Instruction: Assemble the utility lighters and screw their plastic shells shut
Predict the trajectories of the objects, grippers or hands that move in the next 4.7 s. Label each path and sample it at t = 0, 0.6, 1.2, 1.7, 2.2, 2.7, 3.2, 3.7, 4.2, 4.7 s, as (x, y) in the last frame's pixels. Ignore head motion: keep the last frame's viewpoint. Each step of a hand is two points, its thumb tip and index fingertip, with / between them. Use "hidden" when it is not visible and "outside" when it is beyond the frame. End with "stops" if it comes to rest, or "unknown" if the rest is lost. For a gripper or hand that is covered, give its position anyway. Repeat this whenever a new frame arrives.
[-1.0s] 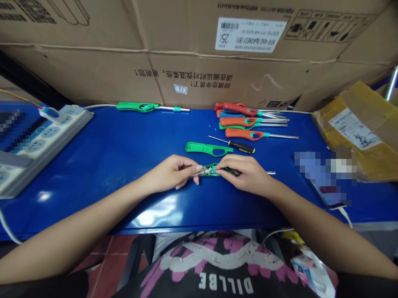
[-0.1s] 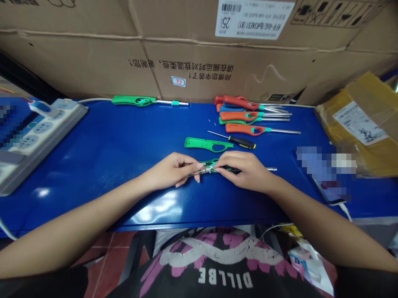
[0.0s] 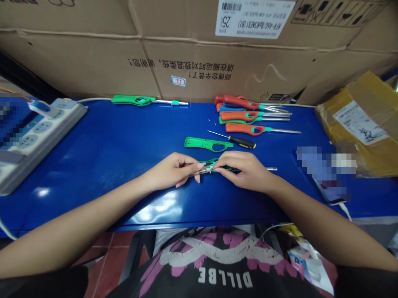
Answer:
left hand: (206, 167)/(202, 181) (207, 168)/(202, 182) (207, 170)/(206, 178) (204, 170)/(206, 173) (206, 170)/(207, 176) (207, 170)/(206, 179) stops

